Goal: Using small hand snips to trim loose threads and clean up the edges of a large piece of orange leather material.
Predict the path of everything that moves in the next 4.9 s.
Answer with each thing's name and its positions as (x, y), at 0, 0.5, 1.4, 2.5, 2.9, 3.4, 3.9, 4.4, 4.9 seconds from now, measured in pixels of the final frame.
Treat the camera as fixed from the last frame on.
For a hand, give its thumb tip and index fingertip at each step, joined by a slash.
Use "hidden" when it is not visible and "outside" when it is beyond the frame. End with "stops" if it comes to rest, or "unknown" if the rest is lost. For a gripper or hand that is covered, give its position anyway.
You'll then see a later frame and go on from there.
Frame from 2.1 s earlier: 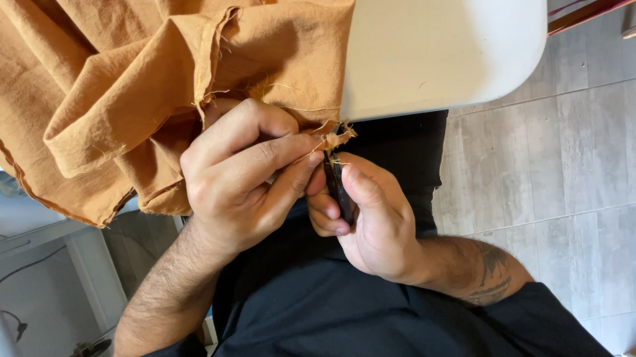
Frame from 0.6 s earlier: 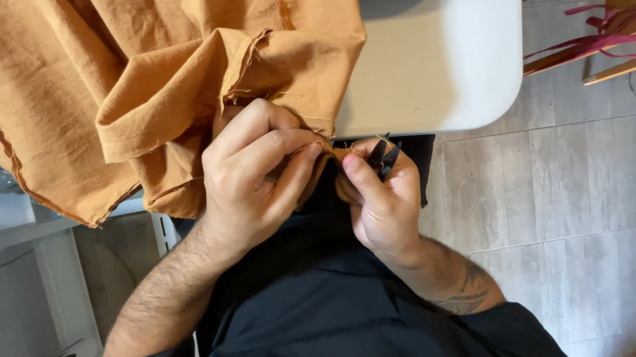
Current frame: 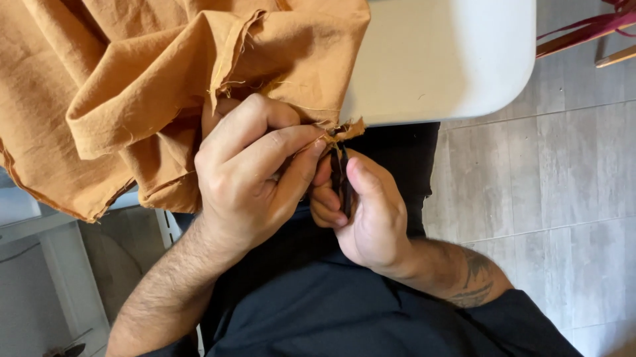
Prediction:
small black thread snips: (341, 180) (340, 179) (344, 185) (340, 178) (339, 173) (389, 153) (394, 139) (342, 184) (337, 171)
left hand: (318, 126)/(315, 133) (320, 128)/(317, 134) (334, 140)/(330, 146) (328, 145)/(327, 151) (326, 148)/(326, 151) (321, 149)/(316, 153) (290, 128)/(290, 137) (303, 134)/(301, 143) (303, 142)/(303, 148)
right hand: (355, 161)/(321, 186) (353, 158)/(321, 184) (354, 176)/(332, 183) (346, 162)/(341, 184) (345, 171)/(328, 180) (347, 150)/(360, 137) (371, 138)/(371, 147) (352, 160)/(318, 188) (348, 142)/(316, 176)

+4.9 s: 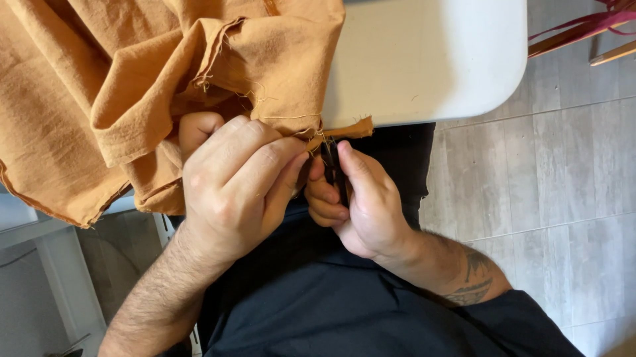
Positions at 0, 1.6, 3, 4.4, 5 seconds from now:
large orange fabric: (167, 91) (124, 95) outside outside outside
small black thread snips: (335, 172) (386, 185) hidden (391, 77) (364, 56)
left hand: (300, 143)/(300, 150) (299, 108)/(287, 103) outside (346, 63)/(321, 73) (339, 35)/(322, 43)
right hand: (345, 143)/(314, 177) (349, 185)/(354, 176) unknown

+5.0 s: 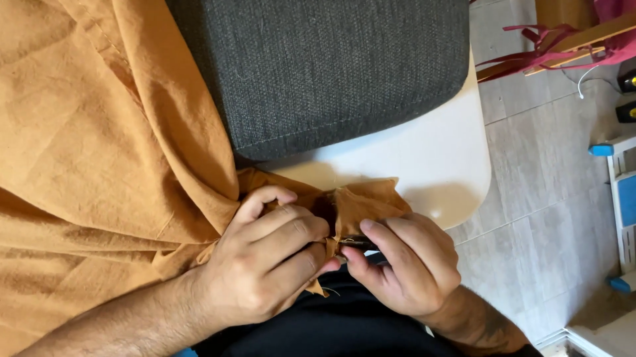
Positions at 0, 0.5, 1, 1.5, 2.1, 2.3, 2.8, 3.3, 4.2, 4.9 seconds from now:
large orange fabric: (124, 174) (126, 175) (124, 179) (125, 176) (126, 176) (124, 178) (134, 178) (142, 180) (140, 176) (134, 174)
small black thread snips: (362, 243) (361, 241) (352, 242) (400, 240) (425, 256) (419, 227) (392, 221) (371, 230) (359, 226) (418, 216)
left hand: (343, 261)/(324, 252) (342, 259)/(324, 252) (344, 255)/(318, 260) (342, 256)/(320, 259) (352, 241)/(314, 254) (357, 249)/(335, 245) (338, 230)/(330, 230) (340, 235)/(325, 235) (350, 249)/(333, 241) (348, 247)/(326, 240)
right hand: (346, 250)/(366, 225) (346, 250)/(366, 226) (344, 247)/(354, 227) (356, 237)/(383, 241) (383, 233)/(410, 245) (376, 215)/(402, 226) (372, 226)/(388, 197) (351, 229)/(367, 207) (341, 230)/(352, 206) (369, 212)/(404, 213)

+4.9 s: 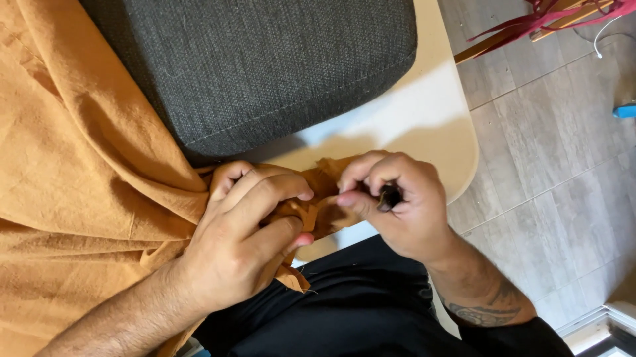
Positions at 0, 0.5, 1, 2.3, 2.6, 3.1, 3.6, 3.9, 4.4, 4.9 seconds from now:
large orange fabric: (89, 180) (86, 183) (86, 182) (94, 189) (92, 188) (93, 184) (76, 192) (77, 187) (78, 187) (83, 188)
small black thread snips: (389, 196) (396, 250) (371, 186) (327, 213) (372, 200) (392, 217) (397, 208) (376, 182) (334, 214) (324, 209)
left hand: (314, 233)/(296, 228) (336, 220)/(289, 225) (305, 218)/(278, 235) (313, 226)/(288, 243) (315, 230)/(286, 250) (290, 217)/(275, 244) (326, 230)/(293, 233) (298, 214)/(291, 213) (297, 205)/(289, 207) (293, 207)/(289, 209)
right hand: (340, 197)/(374, 194) (350, 225)/(388, 232) (333, 194)/(349, 179) (321, 213)/(328, 198) (343, 212)/(357, 187) (349, 206)/(381, 206) (354, 198)/(383, 198) (338, 193)/(360, 167) (321, 218)/(334, 193) (315, 211)/(328, 192)

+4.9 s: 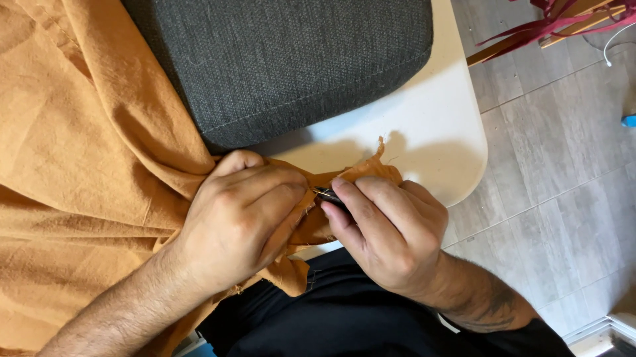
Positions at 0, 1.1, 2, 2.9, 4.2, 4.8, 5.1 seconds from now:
large orange fabric: (104, 169) (99, 175) (102, 183) (107, 183) (103, 181) (101, 188) (89, 184)
small black thread snips: (335, 199) (393, 168) (334, 206) (331, 199) (401, 186) (398, 195) (377, 170)
left hand: (305, 196)/(300, 199) (288, 213)/(297, 199) (295, 190)/(285, 201) (306, 214)/(297, 212) (268, 220)/(259, 217) (306, 215)/(292, 232) (324, 260)/(297, 258)
right hand: (326, 201)/(339, 183) (359, 169)/(377, 148) (327, 214)/(338, 189) (323, 206)/(339, 181) (356, 187)/(388, 188) (355, 197)/(388, 196) (336, 195)/(365, 181)

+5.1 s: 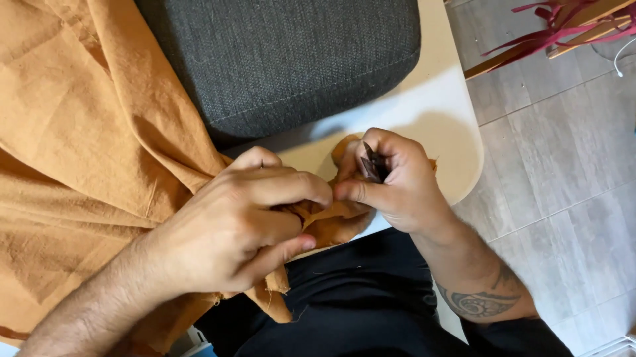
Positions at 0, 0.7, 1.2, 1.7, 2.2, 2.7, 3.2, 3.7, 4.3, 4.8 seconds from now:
large orange fabric: (104, 167) (100, 150) (107, 152) (99, 155) (86, 157) (63, 158) (39, 159) (48, 151) outside outside
small black thread snips: (374, 166) (347, 187) (299, 193) (296, 190) (311, 189) (397, 157) (405, 182) (422, 166) (385, 143) (312, 221)
left hand: (318, 245)/(293, 245) (267, 216)/(258, 231) (270, 220)/(257, 232) (271, 224)/(265, 231) (271, 227)/(274, 232) (253, 241)/(238, 243) (320, 204)/(273, 210) (329, 214)/(271, 202) (263, 273)/(260, 275) (223, 242)/(225, 256)
right hand: (334, 189)/(362, 176) (349, 213)/(334, 167) (300, 203)/(313, 174) (286, 196)/(309, 173) (301, 190)/(325, 175) (346, 156)/(387, 161) (360, 179)/(398, 184) (375, 159)/(414, 171) (355, 142)/(369, 133) (301, 239)/(310, 188)

